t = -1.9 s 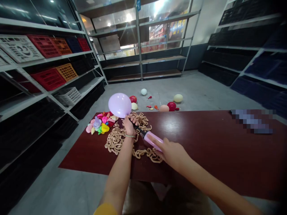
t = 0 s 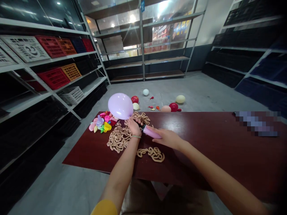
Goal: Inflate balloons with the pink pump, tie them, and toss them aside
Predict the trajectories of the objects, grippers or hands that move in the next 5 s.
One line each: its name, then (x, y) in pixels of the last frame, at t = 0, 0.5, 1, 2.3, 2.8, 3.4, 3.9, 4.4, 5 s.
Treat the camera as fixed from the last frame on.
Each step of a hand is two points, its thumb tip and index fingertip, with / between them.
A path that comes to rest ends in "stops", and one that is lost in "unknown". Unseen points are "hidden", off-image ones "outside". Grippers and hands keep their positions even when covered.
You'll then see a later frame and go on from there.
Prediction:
lavender balloon: (120, 106) (108, 110) (121, 101) (156, 96) (171, 101) (182, 107) (188, 105) (175, 108) (139, 102)
left hand: (132, 117)/(134, 119) (127, 116)/(131, 119) (131, 114)/(135, 117) (144, 115)/(147, 121) (157, 123)/(156, 127) (166, 128)/(164, 132) (164, 122)/(165, 128) (152, 117)/(152, 119) (136, 115)/(135, 117)

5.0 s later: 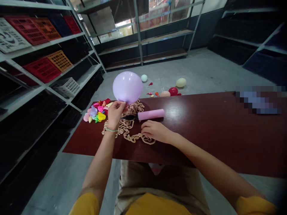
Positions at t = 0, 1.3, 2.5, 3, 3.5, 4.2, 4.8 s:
lavender balloon: (128, 87) (149, 91) (136, 86) (159, 96) (162, 95) (142, 88) (140, 81)
short beige rope piece: (144, 137) (153, 115) (148, 109) (139, 80) (135, 98) (139, 102) (140, 107)
left hand: (126, 102)/(125, 104) (144, 106)/(144, 110) (137, 104)/(137, 106) (144, 108)/(145, 109) (137, 105)/(138, 104) (135, 103)/(137, 105) (135, 104)/(136, 106)
right hand: (144, 133)/(143, 134) (151, 114)/(150, 114) (158, 105)/(158, 107) (131, 64)/(133, 66) (136, 94)/(138, 97) (145, 103)/(145, 105) (141, 103)/(144, 105)

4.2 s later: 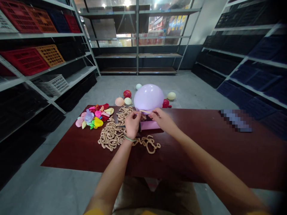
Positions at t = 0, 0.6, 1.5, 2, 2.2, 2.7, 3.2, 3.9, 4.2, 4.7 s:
lavender balloon: (149, 99) (148, 92) (158, 83) (152, 97) (165, 96) (159, 102) (145, 102) (149, 104) (152, 104) (163, 103)
short beige rope piece: (145, 112) (145, 116) (144, 119) (144, 114) (145, 115) (147, 112) (145, 109) (149, 109) (151, 113) (141, 117)
left hand: (140, 112)/(141, 115) (140, 113)/(140, 115) (140, 113)/(142, 115) (141, 114)/(142, 116) (144, 115)/(145, 118) (145, 116)/(148, 117) (143, 114)/(144, 107) (145, 113)/(147, 116) (149, 115)/(149, 121) (152, 121)/(150, 124)
right hand: (151, 113)/(150, 115) (147, 113)/(149, 115) (144, 113)/(142, 114) (146, 114)/(148, 117) (148, 116)/(147, 119) (149, 106)/(147, 108) (149, 105)/(148, 107) (152, 107)/(150, 105) (151, 110)/(149, 106) (143, 113)/(143, 117)

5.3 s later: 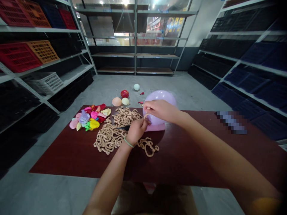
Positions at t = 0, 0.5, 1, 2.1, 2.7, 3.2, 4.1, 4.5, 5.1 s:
lavender balloon: (160, 105) (150, 106) (155, 105) (149, 104) (150, 105) (151, 105) (155, 106) (155, 105) (151, 102)
short beige rope piece: (146, 116) (149, 116) (145, 118) (147, 120) (149, 121) (150, 120) stops
left hand: (148, 119)/(150, 126) (147, 116)/(147, 120) (151, 120)/(149, 122) (149, 121)/(148, 121) (150, 123)/(150, 121) (148, 120)/(148, 121) (150, 119)/(149, 123) (147, 118)/(146, 121) (149, 119)/(148, 122)
right hand: (147, 110)/(146, 113) (162, 115)/(160, 117) (151, 116)/(148, 117) (153, 121)/(152, 121) (155, 122)/(154, 124) (157, 120)/(156, 122) (157, 122)/(155, 123) (159, 121)/(157, 123) (157, 122)/(158, 112)

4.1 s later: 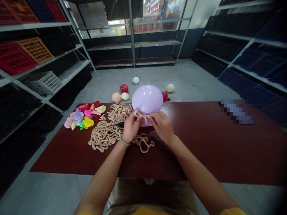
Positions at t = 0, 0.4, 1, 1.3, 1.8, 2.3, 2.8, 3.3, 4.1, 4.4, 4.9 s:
pink hand pump: (145, 124) (145, 124) (145, 124) (145, 124) (145, 124) (145, 124) (138, 124) (131, 126) (132, 118) (149, 111) (151, 115)
lavender balloon: (147, 100) (147, 100) (143, 96) (152, 99) (142, 73) (126, 88) stops
lavender balloon: (78, 116) (78, 116) (78, 116) (78, 116) (78, 116) (78, 116) (78, 116) (77, 116) (80, 116) (112, 112) (120, 112)
left hand: (142, 115)/(142, 118) (139, 113)/(139, 117) (141, 115)/(141, 118) (146, 119)/(146, 122) (120, 112)/(118, 106) (117, 108)/(121, 108) (114, 105)/(117, 105) (80, 121)/(80, 120) (77, 113)/(79, 114) (103, 104)/(110, 105) (114, 108)/(122, 107)
right hand: (150, 117)/(149, 118) (153, 116)/(152, 118) (151, 117)/(151, 107) (147, 118)/(147, 108) (148, 97)/(145, 86) (146, 116)/(143, 111) (143, 127)/(140, 119) (137, 128)/(134, 120) (136, 121)/(136, 112) (151, 117)/(153, 107) (154, 120)/(155, 110)

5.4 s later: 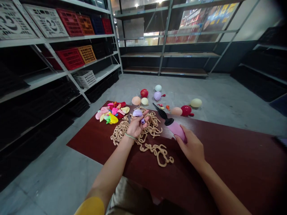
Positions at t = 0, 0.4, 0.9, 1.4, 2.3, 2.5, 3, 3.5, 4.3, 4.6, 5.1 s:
pink hand pump: (176, 129) (176, 129) (167, 134) (165, 134) (166, 135) (164, 135) (160, 136) (166, 138) (168, 137) (165, 137) (166, 139)
lavender balloon: (139, 114) (139, 111) (133, 112) (135, 112) (137, 114) (134, 115) (130, 118) (113, 110) (109, 108) (130, 107) (114, 105)
left hand: (144, 115)/(147, 111) (139, 113)/(141, 110) (136, 111)/(136, 105) (142, 112)/(139, 107) (142, 108)/(144, 110) (139, 108)/(143, 114) (138, 112)/(142, 116) (126, 108)/(129, 113) (123, 107)/(127, 113) (142, 112)/(146, 119) (132, 111)/(136, 117)
right hand: (177, 135)/(180, 124) (177, 135)/(180, 124) (171, 140)/(173, 129) (169, 139)/(171, 128) (167, 140)/(170, 128) (167, 141)/(167, 128) (164, 143)/(165, 130) (171, 142)/(169, 132) (174, 141)/(175, 133) (168, 142)/(169, 132) (169, 143)/(171, 134)

